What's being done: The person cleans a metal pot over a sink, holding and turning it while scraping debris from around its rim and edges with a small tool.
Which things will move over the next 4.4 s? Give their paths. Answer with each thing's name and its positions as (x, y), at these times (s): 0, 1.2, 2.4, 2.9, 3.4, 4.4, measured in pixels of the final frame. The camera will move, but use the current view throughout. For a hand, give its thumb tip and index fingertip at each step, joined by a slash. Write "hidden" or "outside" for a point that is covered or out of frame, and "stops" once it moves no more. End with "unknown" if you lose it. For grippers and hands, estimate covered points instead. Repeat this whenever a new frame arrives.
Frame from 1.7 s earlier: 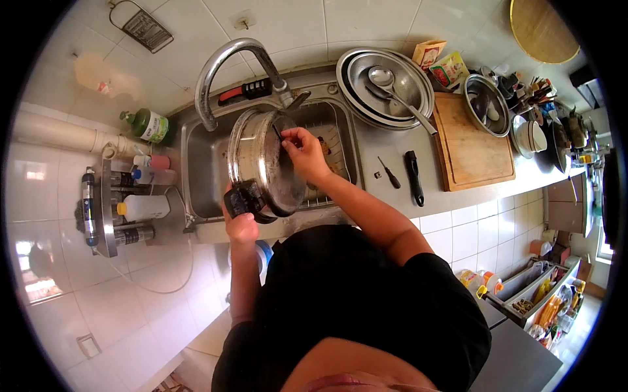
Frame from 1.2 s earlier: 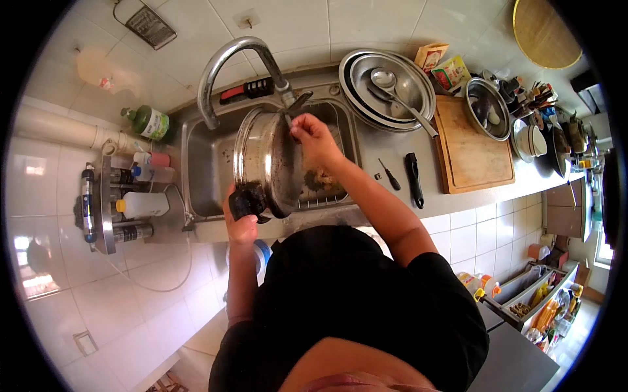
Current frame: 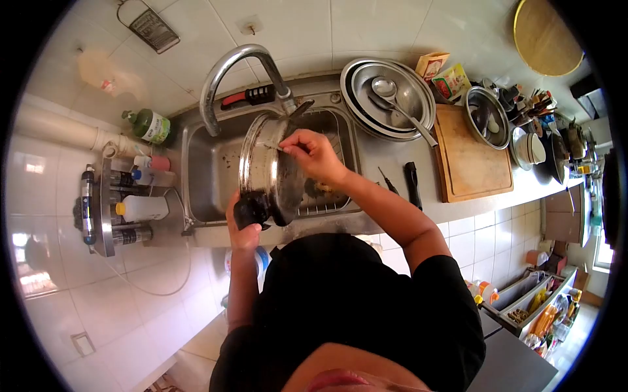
stainless steel pot with black handle: (270, 169) (272, 170) (241, 190) (270, 206) (321, 221) (349, 227)
small thin metal scraper: (274, 147) (280, 149) (333, 148) (327, 189) (381, 198) (400, 227)
left hand: (256, 227)/(242, 187) (267, 225)/(251, 188) (227, 240)/(212, 208) (230, 259)/(228, 235) (265, 250)/(274, 230) (299, 225)/(298, 217)
right hand: (287, 147)/(282, 146) (294, 151)/(290, 149) (341, 150)/(337, 148) (337, 192)/(333, 190) (384, 192)/(383, 194) (399, 229)/(400, 230)

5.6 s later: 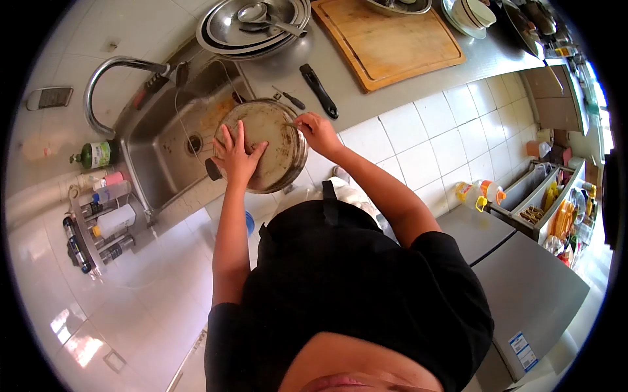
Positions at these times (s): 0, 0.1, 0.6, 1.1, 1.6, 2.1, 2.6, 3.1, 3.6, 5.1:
small thin metal scraper: (292, 124) (290, 125) (292, 132) (291, 128) (294, 146) (299, 145) (299, 157) (286, 166) (295, 156) (287, 168)
right hand: (300, 126)/(298, 124) (301, 128)/(298, 126) (301, 129)/(298, 128) (300, 127)/(297, 126) (303, 145)/(300, 145) (306, 148)/(302, 145) (305, 157)/(303, 155) (297, 163)/(295, 162) (301, 158)/(298, 156) (294, 169)/(291, 168)

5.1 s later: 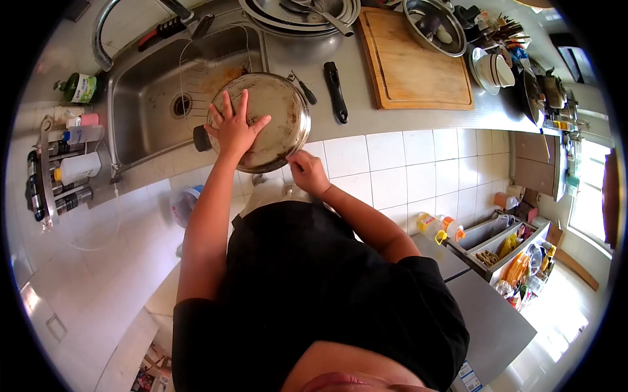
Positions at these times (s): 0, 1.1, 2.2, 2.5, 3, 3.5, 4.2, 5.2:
small thin metal scraper: (286, 158) (278, 157) (278, 157) (300, 141) (284, 157) (283, 157) (297, 138) (294, 144)
right hand: (292, 161)/(290, 159) (284, 163)/(283, 162) (281, 161)/(282, 159) (305, 144)/(305, 141) (293, 158)/(293, 158) (292, 160)/(292, 158) (300, 149)/(302, 148) (302, 146)/(302, 144)

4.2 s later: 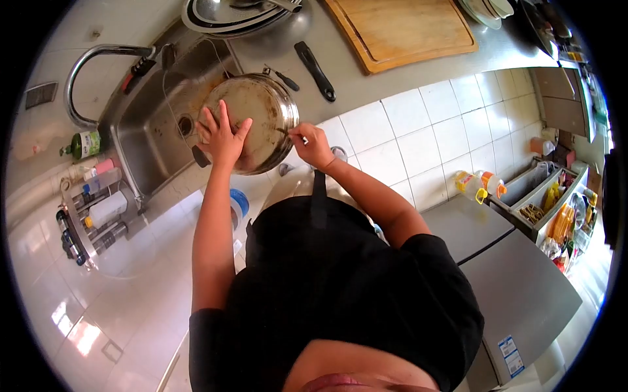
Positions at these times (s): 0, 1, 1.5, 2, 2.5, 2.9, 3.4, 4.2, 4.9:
small thin metal scraper: (285, 131) (282, 139) (283, 140) (277, 156) (281, 142) (279, 140) (278, 140) (282, 124) (284, 139)
right hand: (291, 142)/(292, 140) (291, 139)/(291, 137) (291, 143)/(291, 141) (286, 156)/(284, 155) (289, 144)/(288, 142) (289, 138)/(289, 136) (289, 137)/(288, 137) (291, 129)/(290, 128) (291, 137)/(291, 135)

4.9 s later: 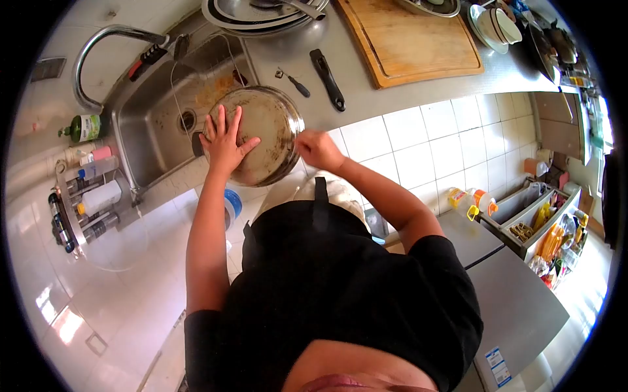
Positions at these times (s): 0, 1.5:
small thin metal scraper: (292, 143) (302, 134)

